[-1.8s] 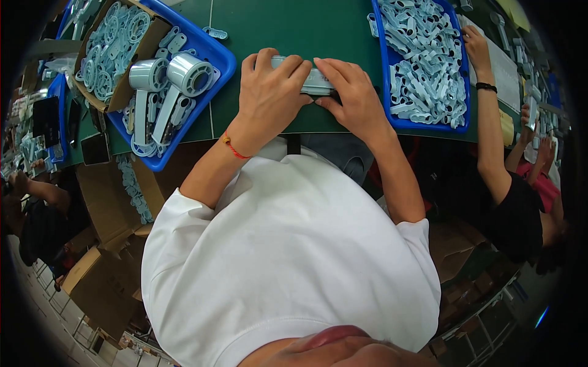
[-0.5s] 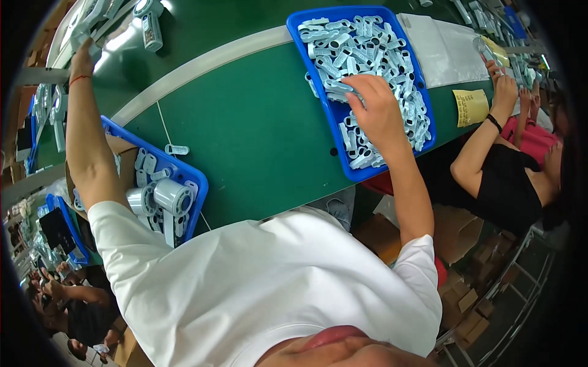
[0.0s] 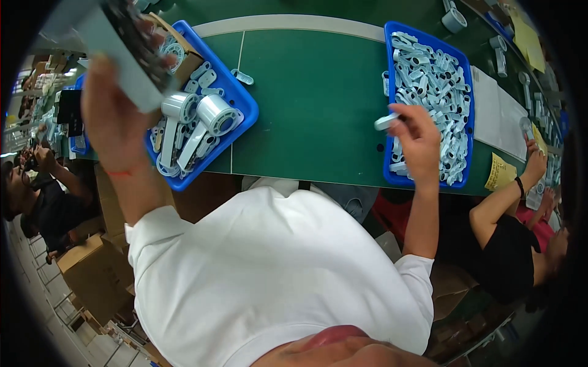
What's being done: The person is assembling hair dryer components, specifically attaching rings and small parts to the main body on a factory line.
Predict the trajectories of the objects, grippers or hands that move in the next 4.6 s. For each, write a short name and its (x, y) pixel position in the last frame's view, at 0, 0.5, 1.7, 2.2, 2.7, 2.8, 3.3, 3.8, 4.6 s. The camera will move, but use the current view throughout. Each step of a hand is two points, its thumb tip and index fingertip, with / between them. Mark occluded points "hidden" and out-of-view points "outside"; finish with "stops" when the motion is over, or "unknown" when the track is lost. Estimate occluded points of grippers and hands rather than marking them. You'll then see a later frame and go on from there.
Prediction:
light blue dryer body: (119, 46) (300, 119) (327, 120) (326, 119) (323, 119) (323, 119) (325, 119) (375, 138) (324, 128)
small light blue cover plate: (388, 121) (329, 144) (333, 144) (332, 143) (330, 141) (328, 140) (329, 139) hidden hidden
left hand: (90, 61)/(132, 18) (295, 143)/(301, 122) (333, 168)/(315, 108) (335, 166)/(316, 111) (329, 156)/(316, 112) (326, 152)/(316, 114) (326, 156)/(325, 115) (312, 179)/(328, 180) (315, 143)/(324, 123)
right hand: (393, 121)/(390, 109) (332, 149)/(330, 137) (336, 141)/(342, 134) (334, 141)/(337, 137) (334, 138)/(338, 135) (333, 136)/(338, 134) (324, 144)/(330, 123) (329, 136)/(335, 121) (329, 152)/(331, 124)

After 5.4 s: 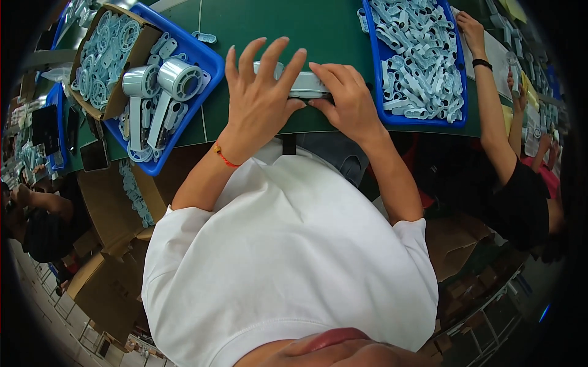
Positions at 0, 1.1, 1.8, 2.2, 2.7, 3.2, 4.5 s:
light blue dryer body: (303, 82) outside hidden hidden hidden hidden hidden
light blue dryer body: hidden outside (273, 66) (301, 65) (315, 72) (313, 72) (309, 71)
small light blue cover plate: hidden (404, 33) (329, 80) (336, 86) (325, 92) (326, 92) (317, 90)
left hand: (295, 96)/(304, 54) outside (287, 79)/(287, 57) (316, 100)/(292, 53) (324, 116)/(291, 52) (326, 113)/(298, 58) (322, 106)/(303, 69)
right hand: (314, 99)/(313, 66) (400, 37)/(402, 26) (319, 88)/(316, 75) (332, 95)/(333, 64) (324, 96)/(329, 79) (327, 88)/(329, 79) (319, 81)/(321, 79)

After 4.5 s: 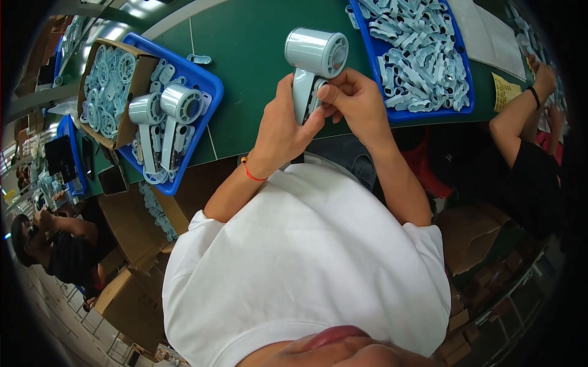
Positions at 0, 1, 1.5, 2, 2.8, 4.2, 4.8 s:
light blue dryer body: (310, 75) (305, 98) (305, 93) (304, 88) outside hidden hidden
light blue dryer body: hidden hidden hidden hidden hidden (267, 94) (287, 98)
small light blue cover plate: hidden hidden hidden hidden hidden (323, 85) (316, 116)
left hand: (323, 112)/(300, 76) (303, 120)/(304, 82) (295, 115)/(292, 86) (295, 108)/(292, 73) outside (282, 103)/(278, 92) (296, 117)/(290, 92)
right hand: (316, 88)/(319, 84) (304, 105)/(288, 67) (314, 113)/(303, 83) (317, 107)/(302, 76) (337, 140)/(328, 123) (334, 105)/(325, 94) (314, 123)/(313, 103)

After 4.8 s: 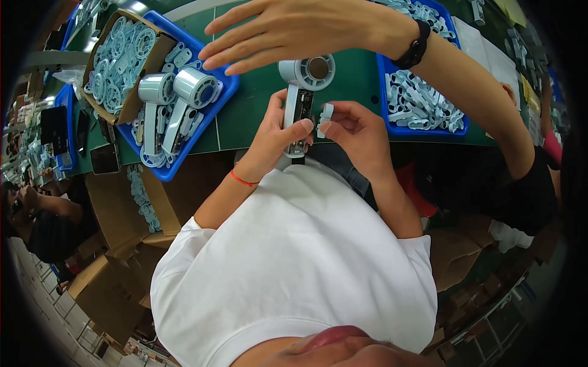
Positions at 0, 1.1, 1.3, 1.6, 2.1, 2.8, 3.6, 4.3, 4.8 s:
light blue dryer body: (300, 99) (324, 95) (323, 95) (315, 84) (315, 88) (331, 87) (333, 98) (328, 97) (326, 98)
light blue dryer body: (186, 103) (186, 103) (186, 103) (186, 103) (186, 103) (186, 103) (186, 103) (177, 101) (150, 64)
light blue dryer body: (153, 105) (153, 105) (153, 105) (153, 105) (153, 105) (153, 105) (153, 105) (148, 106) (340, 28)
small light blue cover plate: (325, 119) (331, 116) (327, 115) (328, 103) (326, 111) (337, 108) hidden hidden hidden
left hand: (309, 117)/(302, 94) (333, 137)/(308, 85) (332, 141)/(307, 85) (335, 132)/(299, 76) (337, 140)/(307, 81) (338, 125)/(319, 86) (233, 126)/(203, 111) (173, 132)/(157, 122) (141, 102)/(144, 84)
right hand: (323, 126)/(323, 108) (331, 113)/(333, 108) (327, 115)/(327, 112) (328, 104)/(333, 93) (327, 111)/(327, 100) (336, 104)/(340, 105) (312, 118)/(318, 89) stops

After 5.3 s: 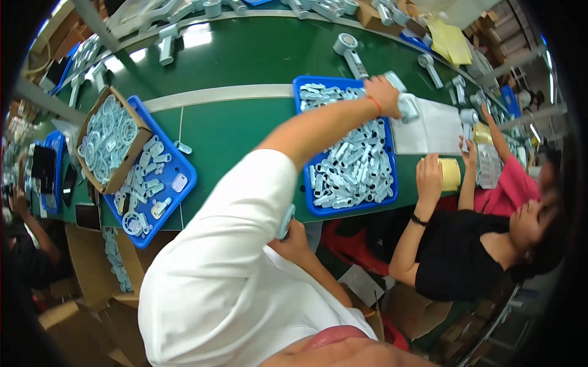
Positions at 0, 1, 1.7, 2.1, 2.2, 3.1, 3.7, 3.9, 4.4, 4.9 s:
light blue dryer body: (287, 220) (279, 157) (263, 170) (274, 173) (283, 175) (255, 187) (254, 185) (255, 185) (277, 140) (262, 40)
light blue dryer body: (407, 107) (388, 107) stops
light blue dryer body: (351, 56) (230, 105) (230, 116) stops
left hand: (395, 119)/(387, 95) (229, 106)/(228, 82) (272, 200)/(254, 164) (271, 201)/(261, 163) (268, 201)/(257, 162) (245, 199)/(247, 177) (253, 199)/(253, 179) (253, 197)/(253, 178) (270, 171)/(259, 139) (247, 25)/(224, 17)
right hand: (262, 235)/(268, 217) (267, 173)/(275, 150) (272, 177)/(261, 166) (260, 189)/(266, 164) (261, 190)/(270, 164) (264, 201)/(259, 171) (266, 199)/(260, 176) (266, 199)/(261, 176) (283, 186)/(290, 156) (334, 163)/(336, 154)

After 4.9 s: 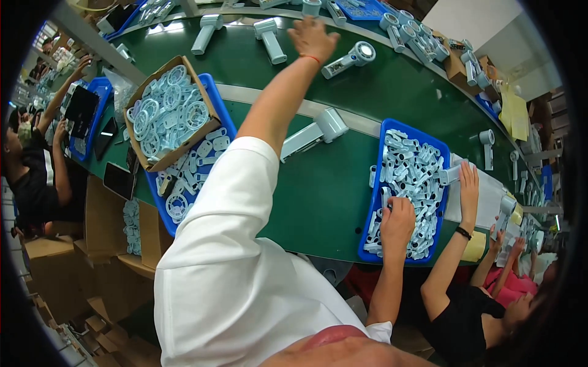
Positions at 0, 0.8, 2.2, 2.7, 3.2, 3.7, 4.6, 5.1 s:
light blue dryer body: (270, 39) (222, 117) (321, 204) (322, 205) (324, 206) stops
small light blue cover plate: hidden (396, 191) (323, 220) (323, 218) stops
left hand: (338, 39)/(316, 22) (220, 128)/(226, 96) (320, 235)/(314, 190) (320, 234)/(315, 190) (320, 236)/(318, 190) (320, 234)/(317, 190) (320, 229)/(317, 191) (320, 228)/(316, 192)
right hand: (387, 210)/(392, 202) (387, 198)/(397, 195) (323, 220)/(328, 210) (326, 219)/(330, 212) (326, 219)/(326, 212) (327, 216)/(328, 212) stops

